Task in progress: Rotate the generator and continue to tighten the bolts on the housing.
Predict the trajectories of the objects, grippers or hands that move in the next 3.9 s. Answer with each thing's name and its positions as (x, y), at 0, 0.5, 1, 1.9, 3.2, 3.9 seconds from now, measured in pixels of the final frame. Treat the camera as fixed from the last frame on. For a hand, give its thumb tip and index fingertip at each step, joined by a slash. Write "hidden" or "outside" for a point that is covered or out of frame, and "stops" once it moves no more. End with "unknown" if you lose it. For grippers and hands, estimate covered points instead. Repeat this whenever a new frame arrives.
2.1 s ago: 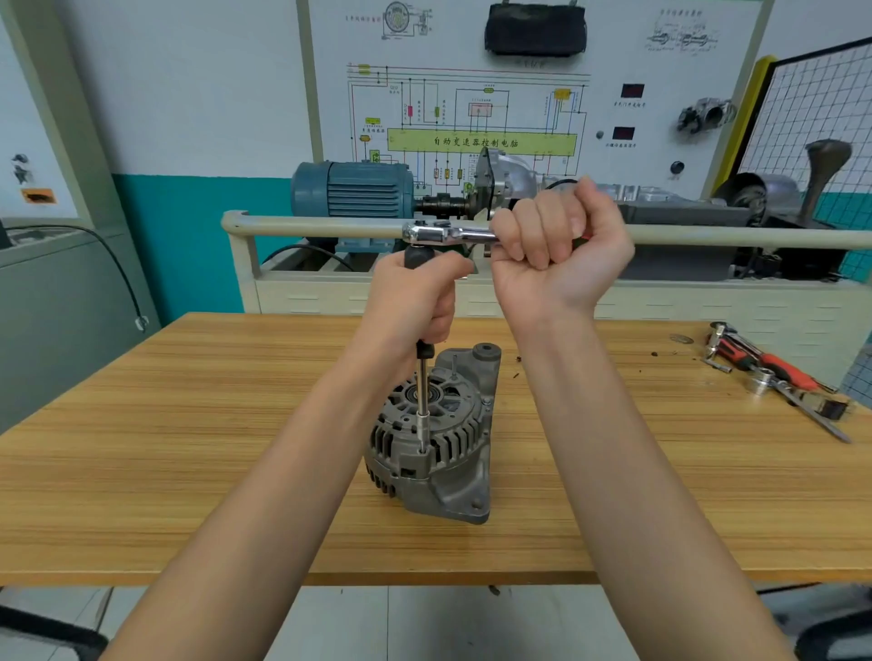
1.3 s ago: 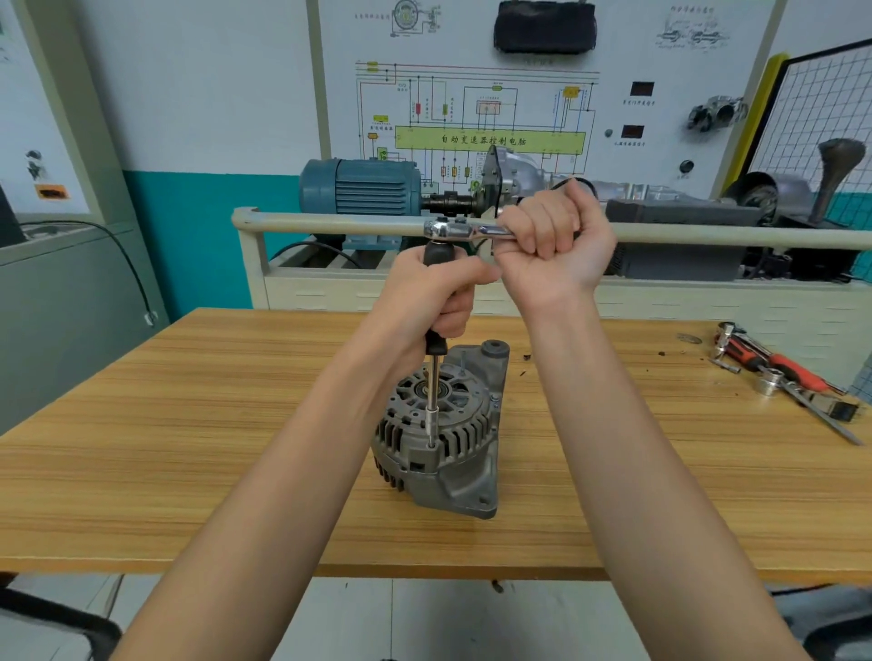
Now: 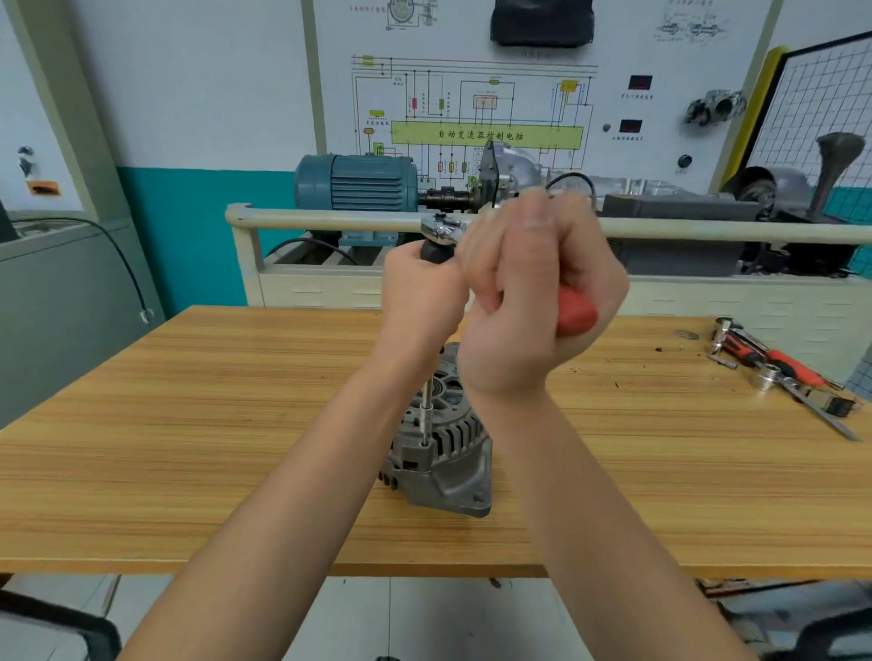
red-handled ratchet wrench: (480, 252) (504, 230) (479, 245) (486, 241) (496, 225) (502, 230)
left hand: (474, 253)/(449, 263) (494, 267)/(456, 279) (452, 261)/(436, 261) (462, 273)/(437, 277) (469, 275)/(431, 279) (483, 270)/(456, 283)
right hand: (524, 198)/(522, 237) (571, 180)/(588, 232) (519, 184)/(530, 231) (527, 181)/(552, 227) (566, 175)/(586, 225) (581, 167)/(598, 231)

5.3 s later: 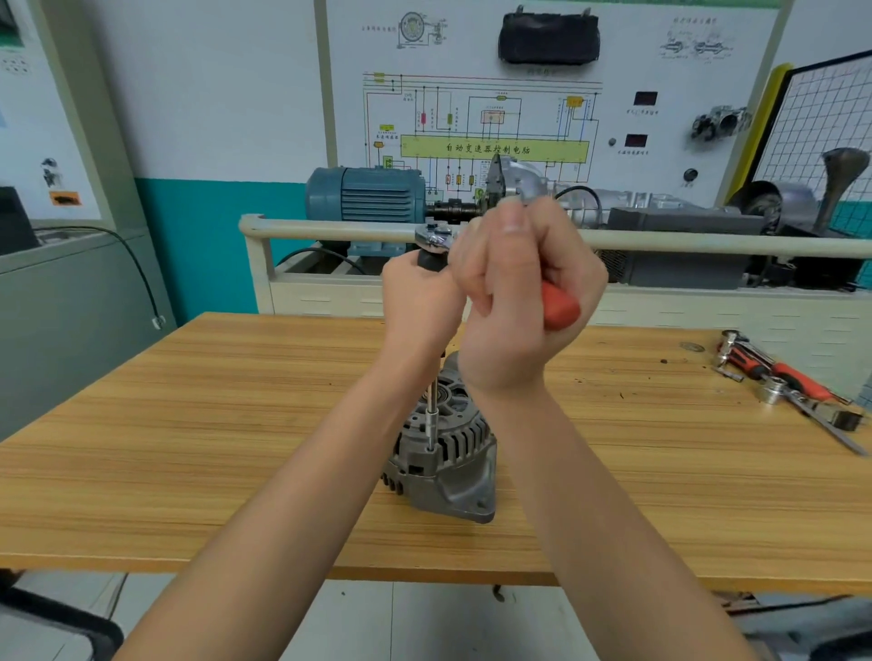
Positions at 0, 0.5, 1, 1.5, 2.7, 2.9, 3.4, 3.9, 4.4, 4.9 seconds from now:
red-handled ratchet wrench: (471, 256) (508, 238) (496, 254) (504, 245) (484, 258) (501, 239) (487, 248) (513, 242) (481, 251) (510, 245)
left hand: (463, 259)/(456, 274) (483, 277)/(446, 290) (467, 282)/(445, 282) (471, 268)/(443, 274) (474, 259)/(458, 267) (479, 281)/(448, 283) (458, 275)/(439, 281) (503, 286)/(452, 296) (458, 276)/(437, 280) (482, 279)/(442, 291)
right hand: (499, 209)/(504, 244) (576, 192)/(591, 242) (534, 194)/(546, 251) (573, 187)/(586, 253) (509, 202)/(517, 237) (564, 173)/(571, 245) (523, 183)/(542, 229) (585, 194)/(601, 248) (515, 187)/(532, 225) (584, 187)/(592, 255)

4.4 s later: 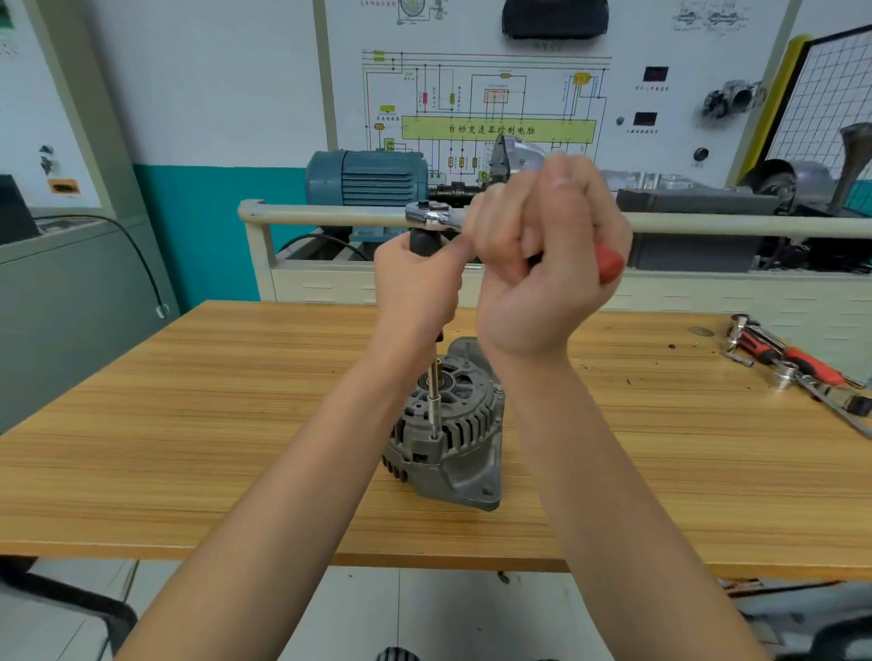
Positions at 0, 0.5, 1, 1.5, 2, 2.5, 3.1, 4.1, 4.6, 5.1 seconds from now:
red-handled ratchet wrench: (486, 230) (517, 225) (517, 220) (503, 232) (513, 217) (502, 237) (519, 226) (511, 226) (517, 220) (511, 240)
left hand: (462, 259)/(440, 264) (487, 263)/(445, 275) (496, 259)/(459, 269) (473, 258)/(444, 261) (502, 259)/(456, 281) (473, 267)/(450, 268) (491, 266)/(442, 278) (473, 256)/(450, 263) (503, 271)/(459, 288) (482, 267)/(465, 282)
right hand: (523, 161)/(542, 201) (595, 162)/(604, 234) (596, 155)/(604, 226) (558, 170)/(574, 216) (586, 166)/(604, 219) (550, 180)/(565, 228) (596, 162)/(608, 237) (562, 165)/(576, 218) (586, 173)/(608, 226) (558, 178)/(576, 222)

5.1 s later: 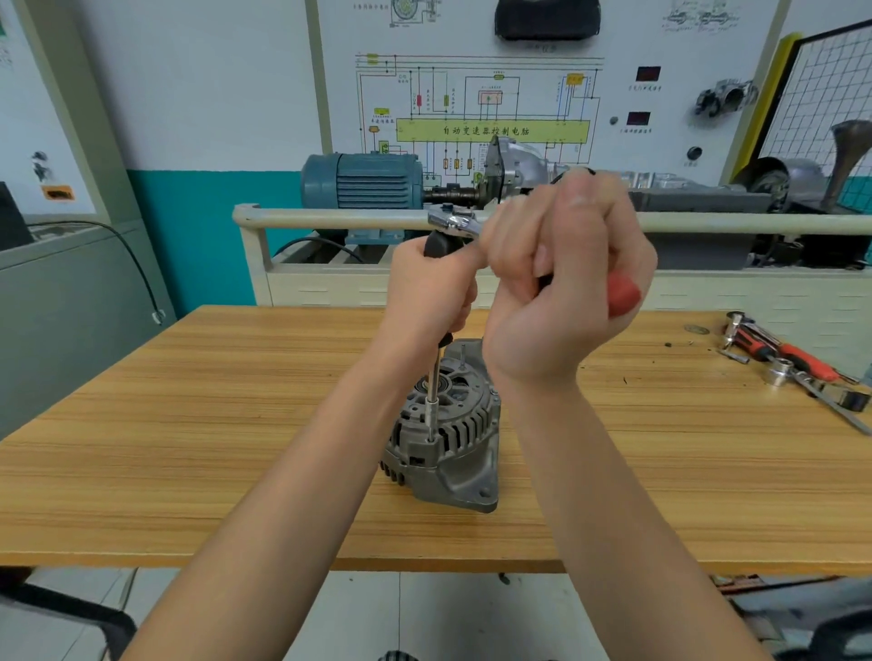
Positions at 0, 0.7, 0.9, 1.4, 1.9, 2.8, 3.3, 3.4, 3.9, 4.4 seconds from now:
red-handled ratchet wrench: (501, 243) (505, 225) (482, 237) (507, 222) (483, 237) (470, 243) (520, 224) (520, 225) (508, 222) (507, 226)
left hand: (476, 269)/(459, 284) (478, 251)/(443, 270) (456, 258)/(439, 260) (494, 280)/(439, 301) (466, 272)/(438, 276) (462, 249)/(435, 260) (501, 263)/(451, 279) (487, 259)/(448, 270) (483, 259)/(449, 268) (470, 256)/(439, 266)
right hand: (547, 181)/(565, 224) (579, 156)/(588, 236) (521, 175)/(539, 217) (576, 169)/(591, 222) (529, 180)/(548, 218) (507, 188)/(516, 228) (594, 178)/(611, 227) (596, 172)/(614, 230) (583, 144)/(593, 225) (577, 163)/(584, 237)

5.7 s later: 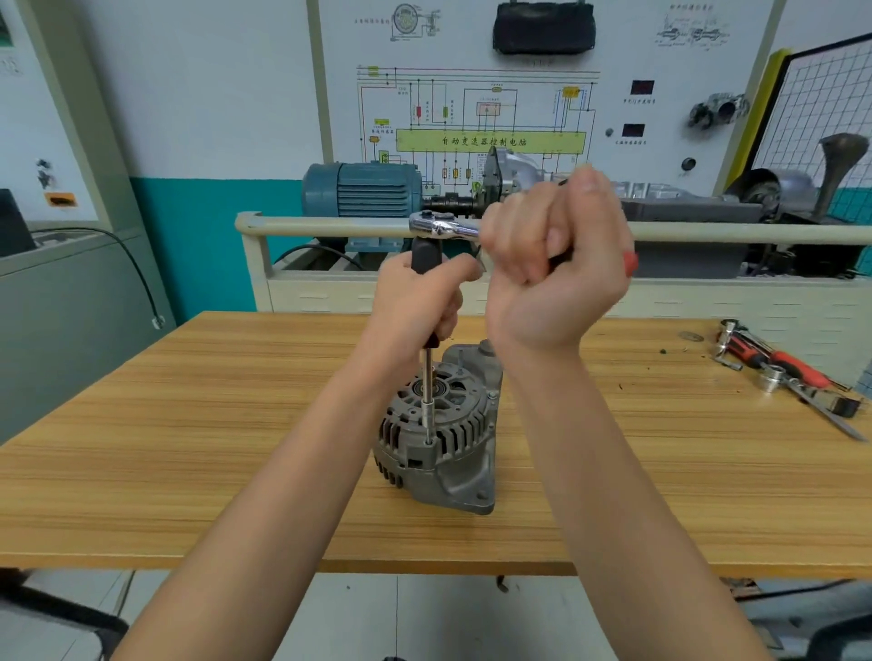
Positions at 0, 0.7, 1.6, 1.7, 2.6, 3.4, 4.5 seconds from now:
red-handled ratchet wrench: (493, 236) (479, 242) (473, 244) (480, 242) (486, 240) (478, 243) (499, 225)
left hand: (474, 274)/(446, 284) (451, 256)/(441, 256) (449, 250)/(440, 260) (456, 265)/(435, 268) (460, 264)/(439, 266) (449, 260)/(429, 266) (479, 269)/(443, 278)
right hand: (552, 167)/(556, 244) (512, 175)/(524, 208) (503, 187)/(509, 226) (517, 181)/(534, 224) (522, 179)/(539, 227) (506, 187)/(528, 223) (566, 154)/(582, 225)

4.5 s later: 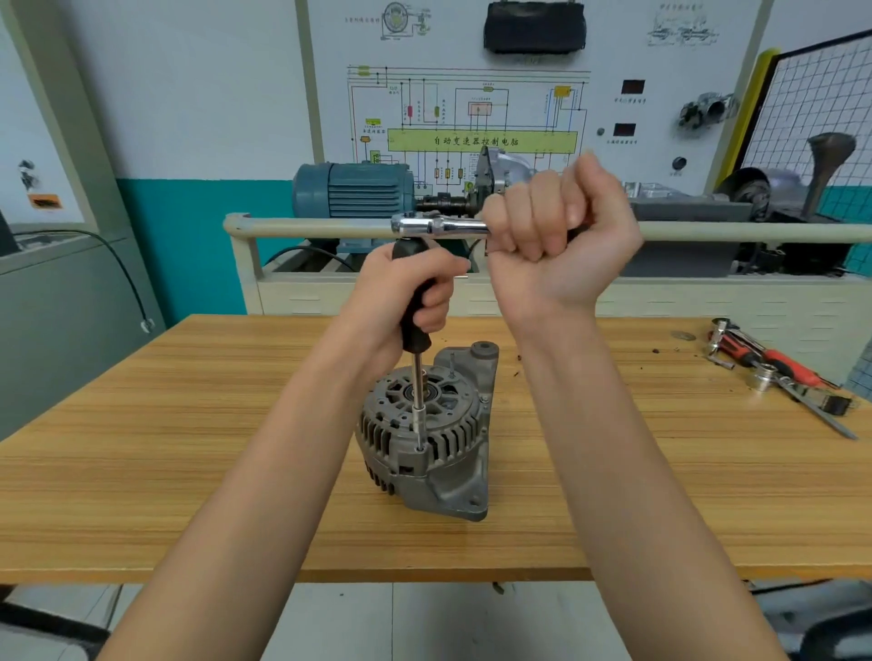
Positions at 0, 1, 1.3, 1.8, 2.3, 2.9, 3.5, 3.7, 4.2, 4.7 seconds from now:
red-handled ratchet wrench: (488, 228) (484, 226) (485, 230) (475, 227) (489, 233) (492, 227) (452, 248) (477, 230) (488, 231) (484, 226)
left hand: (469, 272)/(431, 282) (474, 271)/(432, 286) (452, 263)/(421, 269) (461, 267)/(425, 275) (456, 265)/(427, 272) (478, 280)/(438, 292) (438, 257)/(418, 281) (458, 272)/(427, 284) (456, 262)/(422, 271) (462, 260)/(429, 274)
right hand: (556, 154)/(572, 227) (550, 173)/(569, 227) (553, 172)/(562, 237) (541, 152)/(545, 229) (559, 173)/(563, 245) (561, 176)/(577, 230) (477, 194)/(491, 227) (541, 159)/(549, 237) (555, 169)/(565, 240) (552, 152)/(562, 232)

